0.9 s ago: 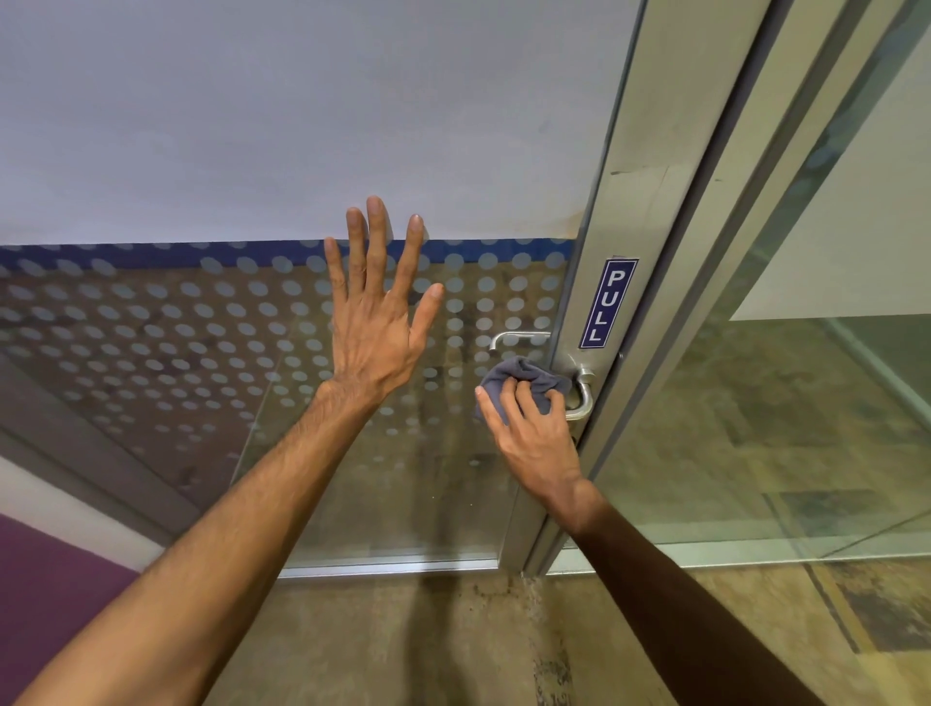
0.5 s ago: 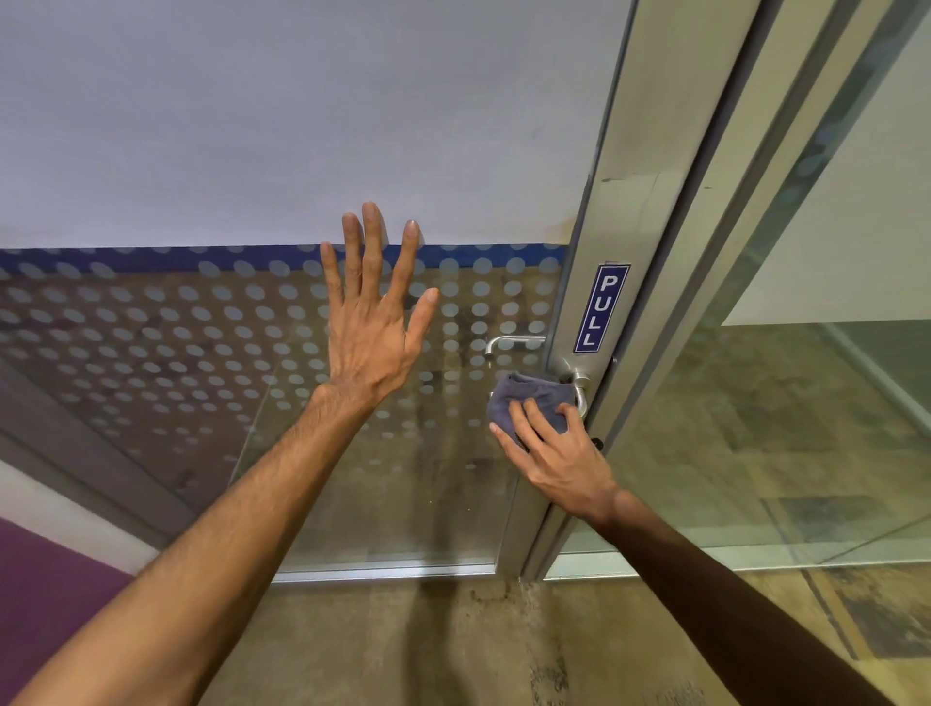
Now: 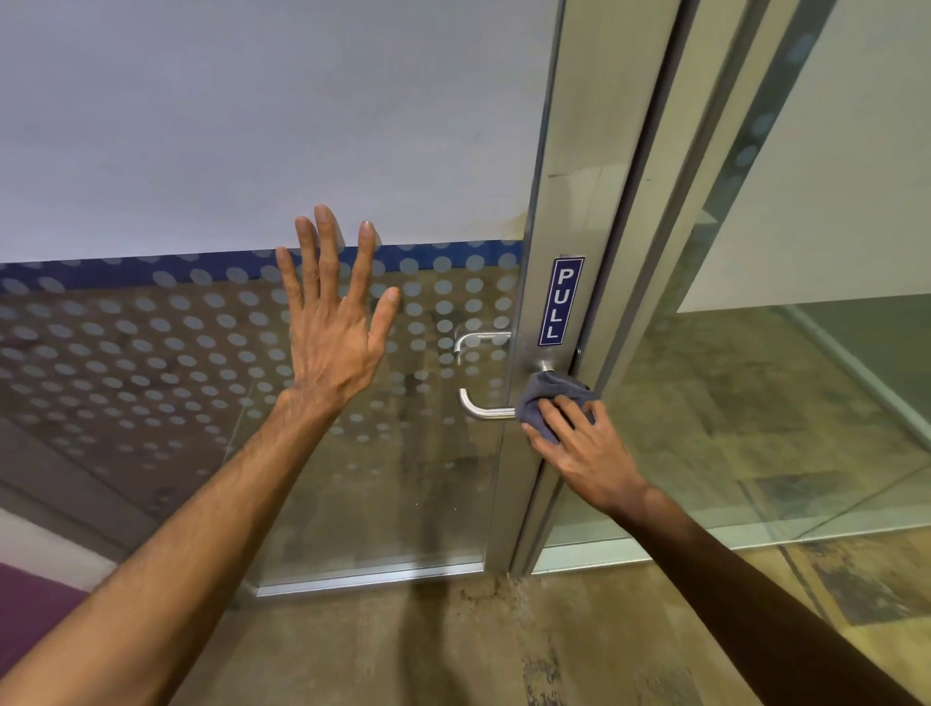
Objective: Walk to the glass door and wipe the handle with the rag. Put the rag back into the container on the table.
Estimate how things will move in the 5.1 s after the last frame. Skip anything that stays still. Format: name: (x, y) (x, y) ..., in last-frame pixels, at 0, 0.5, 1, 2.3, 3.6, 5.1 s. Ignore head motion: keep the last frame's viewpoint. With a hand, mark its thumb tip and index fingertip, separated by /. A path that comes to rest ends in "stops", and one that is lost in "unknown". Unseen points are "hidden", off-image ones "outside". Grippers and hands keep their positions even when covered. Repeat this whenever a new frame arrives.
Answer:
gray rag with black and yellow trim: (553, 400) (579, 430) (584, 437) (590, 643) hidden hidden
left hand: (391, 281)/(352, 221) (391, 279)/(348, 220) (509, 360)/(529, 401) (529, 650)/(541, 567) unknown
right hand: (557, 432)/(535, 417) (597, 407)/(590, 378) (611, 433)/(573, 401) (662, 664)/(643, 604) unknown

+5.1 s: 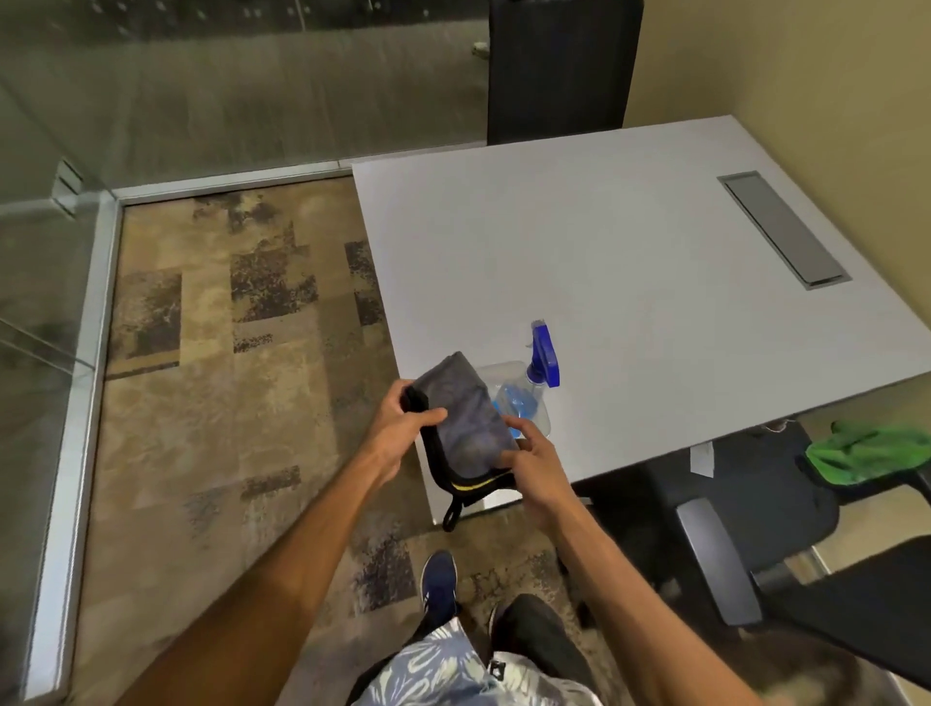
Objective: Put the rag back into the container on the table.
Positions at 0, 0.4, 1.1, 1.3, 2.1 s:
gray rag with black and yellow trim: (461, 425) (462, 398) (458, 403) (459, 405) (458, 412)
left hand: (447, 414)/(433, 390) (435, 392)/(438, 368) (438, 384)/(437, 368) (436, 390)/(441, 367) (453, 396)/(443, 364)
right hand: (493, 460)/(497, 421) (478, 440)/(489, 415) (480, 446)/(473, 430) (475, 442)/(467, 424) (475, 443)/(466, 424)

